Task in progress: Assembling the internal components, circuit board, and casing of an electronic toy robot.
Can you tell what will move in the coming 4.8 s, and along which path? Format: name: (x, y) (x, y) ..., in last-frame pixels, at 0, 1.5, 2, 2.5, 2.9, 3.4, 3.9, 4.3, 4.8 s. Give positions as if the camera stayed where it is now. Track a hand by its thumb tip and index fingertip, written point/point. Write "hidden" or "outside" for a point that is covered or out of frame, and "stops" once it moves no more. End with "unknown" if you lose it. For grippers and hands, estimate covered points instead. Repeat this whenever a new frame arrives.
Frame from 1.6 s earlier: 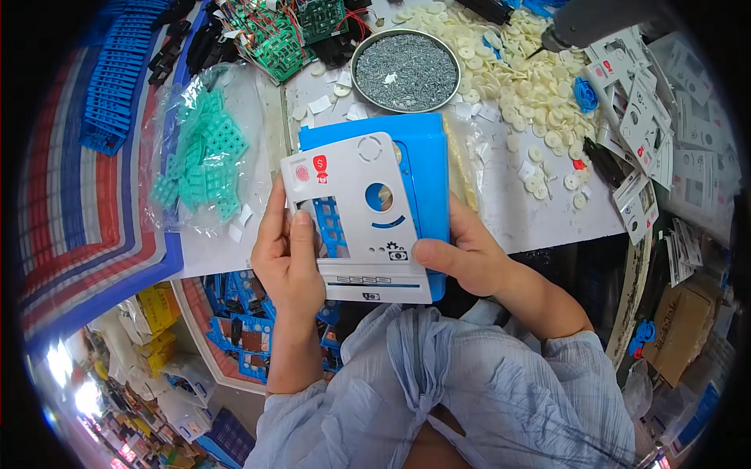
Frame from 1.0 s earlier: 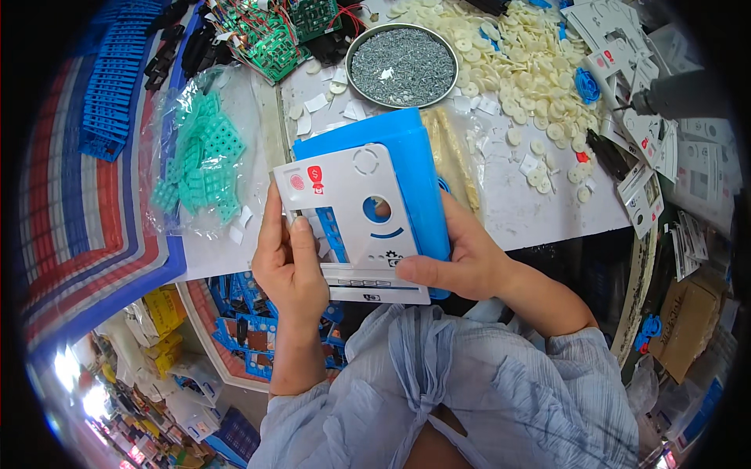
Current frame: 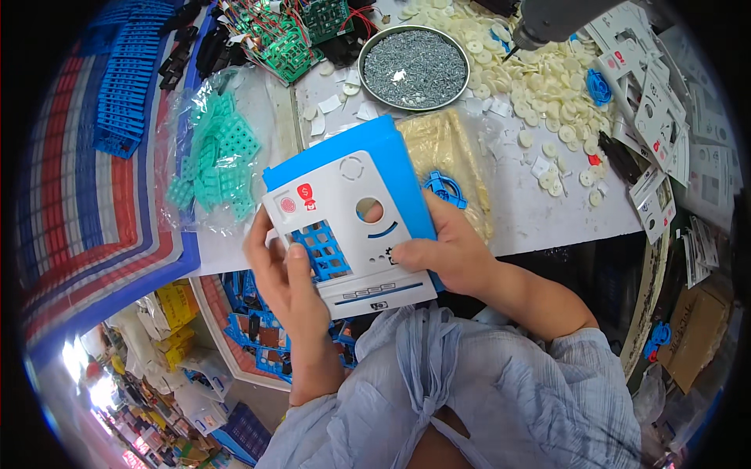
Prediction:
blue plastic toy casing: (358, 209) (330, 206) (334, 205) (351, 212) (370, 221) (385, 196) (406, 246) (449, 229) (476, 240)
white printed faceplate: (347, 234) (311, 239) (319, 235) (357, 240) (378, 249) (384, 214) (405, 242) (430, 220) (455, 213)
left hand: (288, 240)/(271, 207) (260, 244)/(266, 215) (248, 237)/(267, 211) (264, 243)/(285, 199) (300, 213)/(320, 189) (305, 216)/(331, 239) (324, 185)/(364, 176) (421, 245)/(398, 195) (448, 283)/(401, 262)
right hand: (394, 255)/(367, 205) (385, 313)/(370, 199) (399, 289)/(383, 207) (425, 246)/(420, 212) (442, 188)/(426, 150) (437, 195)/(430, 141) (488, 258)/(485, 216) (495, 199)/(481, 159) (515, 222)/(515, 180)

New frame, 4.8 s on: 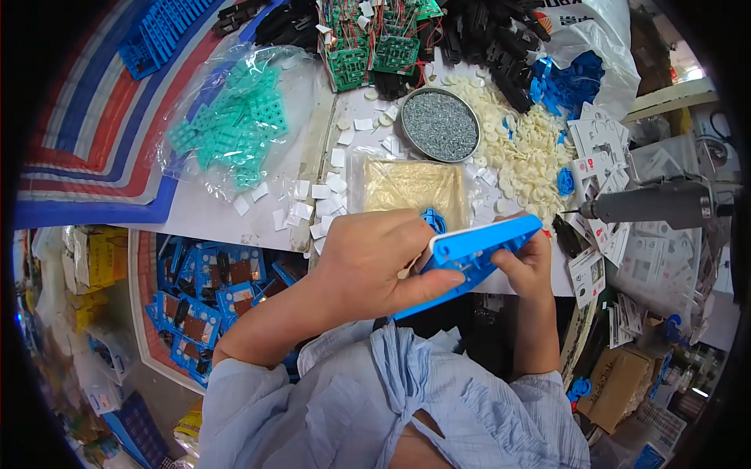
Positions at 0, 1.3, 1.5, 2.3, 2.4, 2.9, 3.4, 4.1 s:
blue plastic toy casing: (472, 258) (414, 223) (409, 219) stops
white printed faceplate: (458, 237) (411, 224) (408, 220) stops
small white plastic disc: hidden hidden hidden hidden hidden hidden (433, 271) (429, 227)
left hand: (451, 282)/(421, 258) (371, 204)/(352, 218) (367, 204)/(346, 220) (399, 251)/(416, 223) (397, 251)/(412, 224) (400, 247)/(415, 222) (424, 279)/(417, 289) (399, 250)/(422, 234)
right hand: (490, 258)/(493, 230) (442, 220)/(451, 178) (439, 213)/(447, 172) (448, 251)/(445, 204) (459, 236)/(457, 201) (488, 169)/(493, 163) (446, 285)/(449, 270) (436, 234)/(451, 235)

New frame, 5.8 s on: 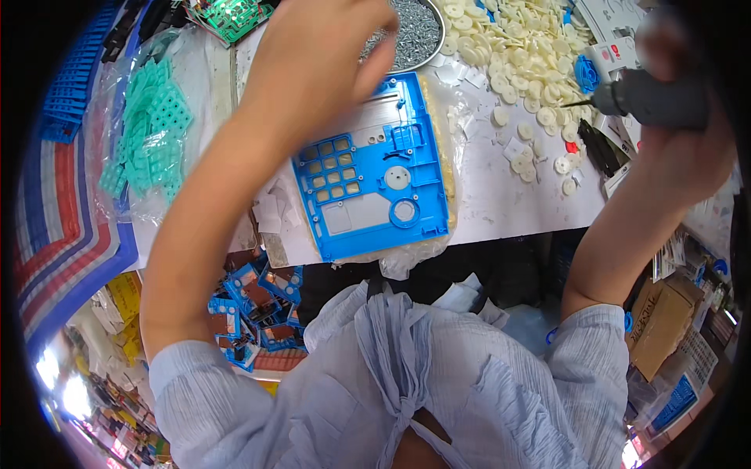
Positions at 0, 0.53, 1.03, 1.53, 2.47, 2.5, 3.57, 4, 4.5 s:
gray electric screwdriver: (657, 100) (652, 100) (640, 274) (638, 248) (577, 172) (577, 170) (644, 110) (662, 82) (690, 75)
green rubber keypad: hidden hidden hidden hidden hidden hidden hidden (147, 115) (282, 250)
left hand: (390, 57)/(386, 44) (411, 19)/(386, 26) (412, 227)/(415, 221) (406, 242)/(401, 190) (407, 240)/(398, 193) (408, 237)/(398, 194) (335, 170)/(326, 133) (166, 123)/(155, 106) (303, 236)/(278, 233)

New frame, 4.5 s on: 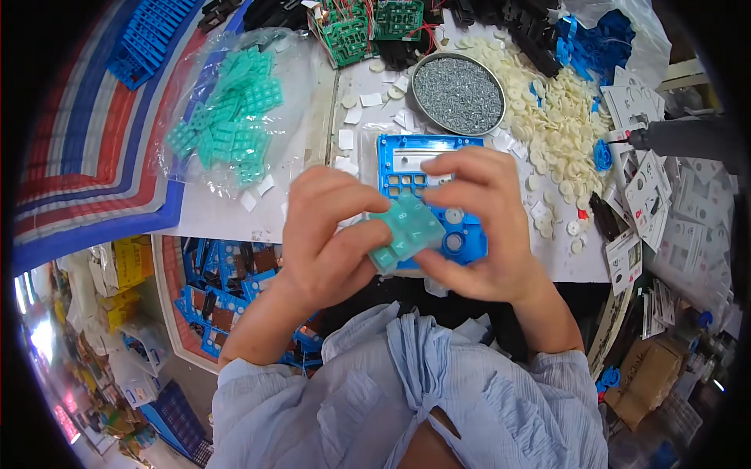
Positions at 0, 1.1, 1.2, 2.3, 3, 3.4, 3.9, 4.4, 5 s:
green rubber keypad: (405, 232) (404, 196) stops
brown circuit board with wires: hidden hidden hidden hidden outside (349, 103) (321, 157) (301, 160) (323, 186)
left hand: (387, 238)/(386, 225) (377, 237)/(392, 220) (375, 237)/(390, 221) (375, 89)/(370, 67) (288, 7)/(300, 4) (304, 150)/(297, 126) (315, 167)/(346, 157) (289, 174)/(322, 155) (318, 195)/(342, 185)
right hand: (427, 246)/(422, 197) (420, 199)/(416, 170) (425, 203)/(423, 165) (418, 273)/(409, 198) (439, 194)/(439, 163) (382, 109)/(374, 105) (421, 126)/(401, 138) (439, 185)/(429, 177) (390, 160)/(381, 166)

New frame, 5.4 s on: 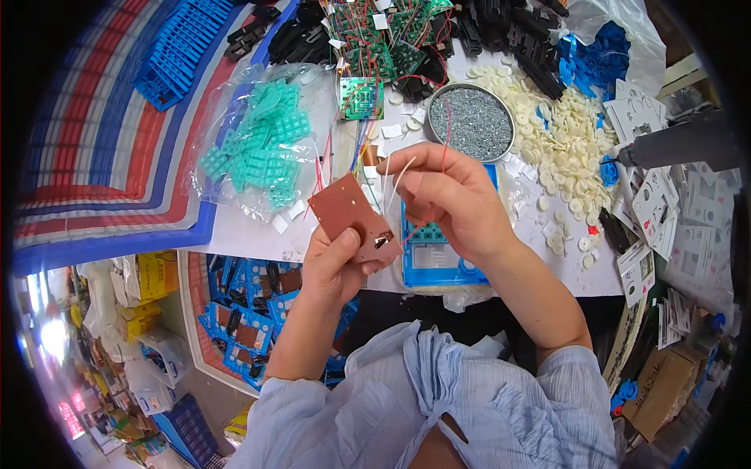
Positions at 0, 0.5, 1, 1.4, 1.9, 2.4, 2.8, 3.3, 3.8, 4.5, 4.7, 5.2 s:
brown circuit board with wires: (353, 220) (330, 211) (347, 223) (348, 226) (442, 310) (456, 306) (440, 222) (438, 222) stops
left hand: (343, 226)/(367, 219) (309, 209)/(342, 205) (327, 236)/(368, 219) (339, 236)/(370, 242) (436, 320)/(453, 304) (446, 332)/(465, 312) (423, 302)/(441, 274) (407, 343)/(423, 288) (415, 290)/(419, 241) (409, 287)/(419, 242) (433, 216)/(433, 197) (481, 129)/(478, 124)
right hand: (405, 181)/(391, 177) (394, 236)/(396, 232) (384, 220)/(381, 221) (464, 313)/(471, 307) (524, 350)/(535, 306) (458, 301)/(454, 279) (437, 218)/(436, 207) (435, 216)/(441, 197) (441, 216)/(451, 179) (444, 291)/(440, 241) (441, 291)/(440, 244) (451, 295)/(445, 246)

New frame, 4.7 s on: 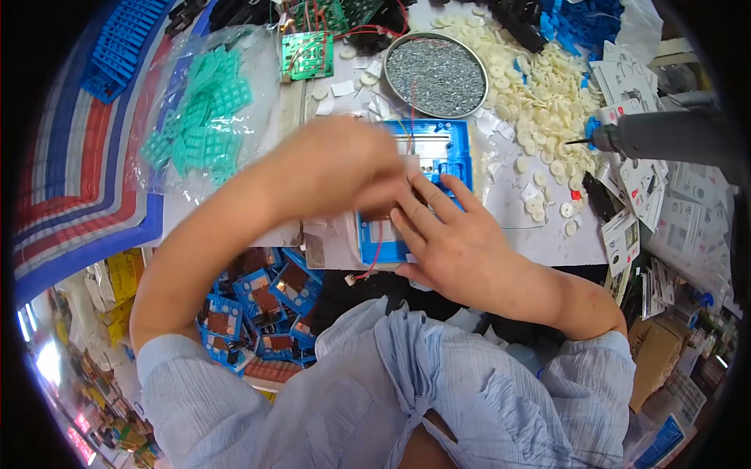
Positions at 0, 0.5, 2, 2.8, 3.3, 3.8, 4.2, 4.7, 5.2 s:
gray electric screwdriver: (669, 136) (669, 136) (599, 215) (563, 142) (561, 139) (575, 186) (608, 229) (614, 193) (541, 126)
left hand: (390, 184)/(389, 162) (444, 83)/(440, 77) (383, 212)/(381, 205) (383, 221)/(378, 219) (385, 221)/(384, 215) (394, 218)/(397, 208) (415, 220)/(421, 209) (441, 84)/(440, 76) (451, 56)/(450, 59)
right hand: (406, 268)/(400, 214) (416, 274)/(405, 220) (517, 247)/(517, 168) (408, 149)/(430, 125) (413, 156)/(432, 127) (488, 236)/(479, 149) (561, 298)/(549, 208) (580, 211)/(553, 146) (385, 161)/(386, 116)

